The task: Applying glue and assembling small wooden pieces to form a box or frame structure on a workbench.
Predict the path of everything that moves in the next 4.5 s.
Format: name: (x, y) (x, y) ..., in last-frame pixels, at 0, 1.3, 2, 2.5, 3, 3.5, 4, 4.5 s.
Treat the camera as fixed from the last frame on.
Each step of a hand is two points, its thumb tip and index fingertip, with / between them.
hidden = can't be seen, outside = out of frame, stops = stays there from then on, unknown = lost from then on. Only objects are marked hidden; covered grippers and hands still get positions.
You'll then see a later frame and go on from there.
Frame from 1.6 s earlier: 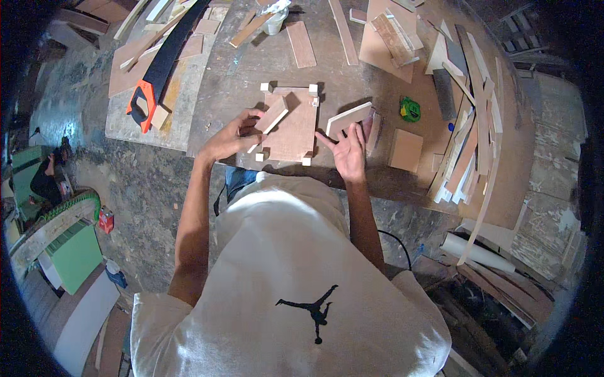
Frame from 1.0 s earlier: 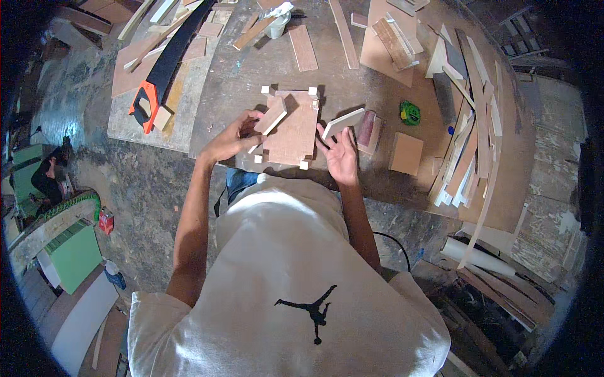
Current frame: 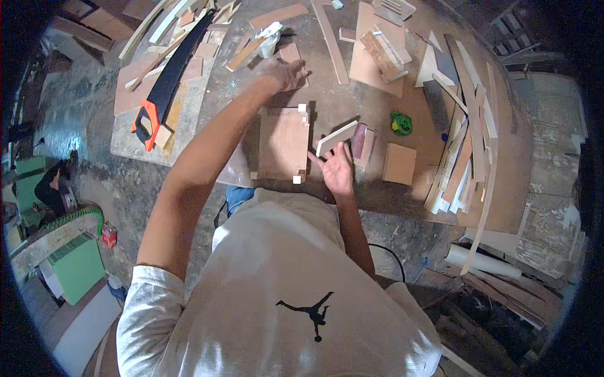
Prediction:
plywood box frame with corner posts: (283, 143) (283, 145) (280, 145) (277, 143) (275, 144) (274, 144) stops
small rectangular plywood slat: (293, 64) (268, 131) (266, 128) (243, 125) (242, 136) (232, 127) (252, 130) (255, 128)
plywood panel with glued edges: (337, 139) (335, 137) (332, 138) (329, 138) (325, 138) (324, 139) (321, 137) (315, 138)
left hand: (307, 75)/(303, 68) (248, 146)/(260, 121) (249, 144)/(258, 119) (235, 144)/(239, 115) (234, 161)/(239, 132) (224, 145)/(223, 118) (238, 146)/(246, 120) (241, 144)/(250, 118)
right hand: (342, 146)/(335, 136) (342, 145)/(334, 139) (341, 146)/(332, 140) (338, 145)/(331, 139) (335, 144)/(327, 137) (335, 144)/(326, 133) (331, 144)/(322, 133) (326, 143)/(316, 130)

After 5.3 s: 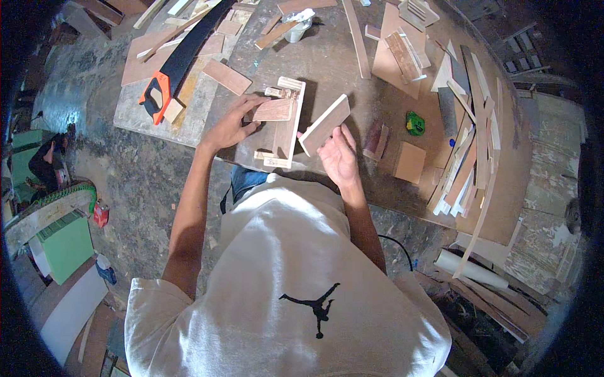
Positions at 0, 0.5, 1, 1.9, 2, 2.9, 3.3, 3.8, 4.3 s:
plywood panel with glued edges: (325, 124) (318, 124) (315, 123) (312, 122) stops
left hand: (257, 125)/(269, 99) (253, 125)/(265, 100) (254, 125)/(262, 98) (252, 124)/(261, 97) (254, 124)/(262, 97) (252, 123)/(257, 97) stops
right hand: (338, 131)/(329, 119) (331, 129)/(323, 117) (329, 128)/(321, 118) (326, 127)/(317, 116) (327, 127)/(318, 117) (325, 125)/(315, 114) unknown

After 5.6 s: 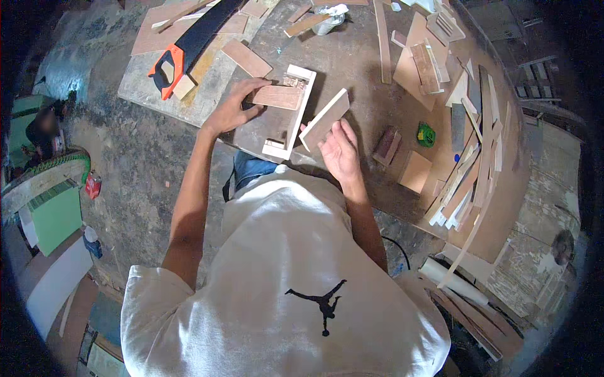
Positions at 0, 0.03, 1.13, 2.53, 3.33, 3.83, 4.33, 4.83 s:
small rectangular plywood slat: (247, 58) (247, 58) (247, 58) (247, 58) (247, 58) (247, 58) (248, 62) (212, 14)
plywood panel with glued edges: (325, 120) (325, 120) (324, 119) (326, 120) (365, 89) (349, 102) hidden hidden
left hand: (261, 110)/(269, 84) (261, 110)/(269, 84) (253, 99)/(263, 76) (298, 127)/(282, 92) (298, 128)/(281, 95) stops
right hand: (337, 125)/(329, 116) (337, 125)/(329, 116) (337, 125)/(328, 114) (339, 126)/(331, 118) (373, 103)/(376, 100) (353, 96)/(358, 95) (233, 53)/(233, 33) (217, 31)/outside

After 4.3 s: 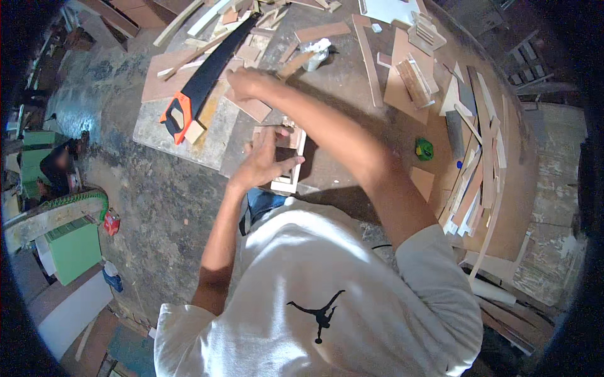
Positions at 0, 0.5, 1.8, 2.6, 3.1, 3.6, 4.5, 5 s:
small rectangular plywood slat: (249, 105) (210, 65) (312, 164) (315, 165) (317, 164) (317, 164) (317, 164) hidden
plywood panel with glued edges: hidden hidden (351, 134) (351, 134) (352, 134) (352, 131) (300, 147) (284, 158)
left hand: (302, 164)/(283, 134) (301, 163)/(280, 137) (299, 159)/(282, 132) (267, 154)/(267, 120) (259, 154)/(251, 122) (243, 155)/(232, 131) (287, 155)/(282, 147) (287, 178)/(290, 169)
right hand: (235, 98)/(232, 79) (216, 80)/(216, 38) (316, 178)/(313, 150) (321, 171)/(327, 138) (354, 145)/(369, 120) (357, 143)/(356, 112) (318, 174)/(363, 145) (332, 186)/(326, 176)

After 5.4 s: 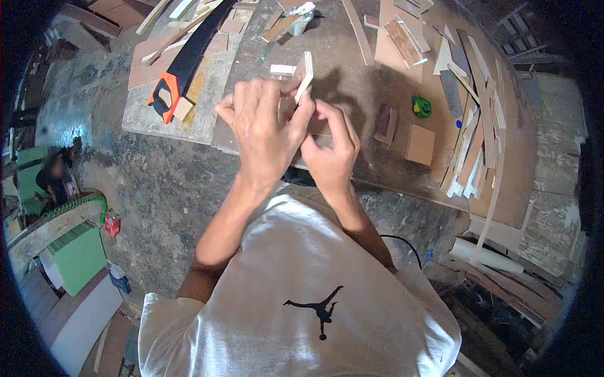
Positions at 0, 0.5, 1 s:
plywood box frame with corner posts: (283, 74) (283, 74) (284, 110)
plywood panel with glued edges: (304, 77) (306, 100) (306, 123)
left hand: (307, 100)/(297, 88) (260, 92)/(256, 87) (283, 158)/(274, 134)
right hand: (302, 122)/(313, 103) (319, 108)/(320, 104) (322, 125)/(320, 122)

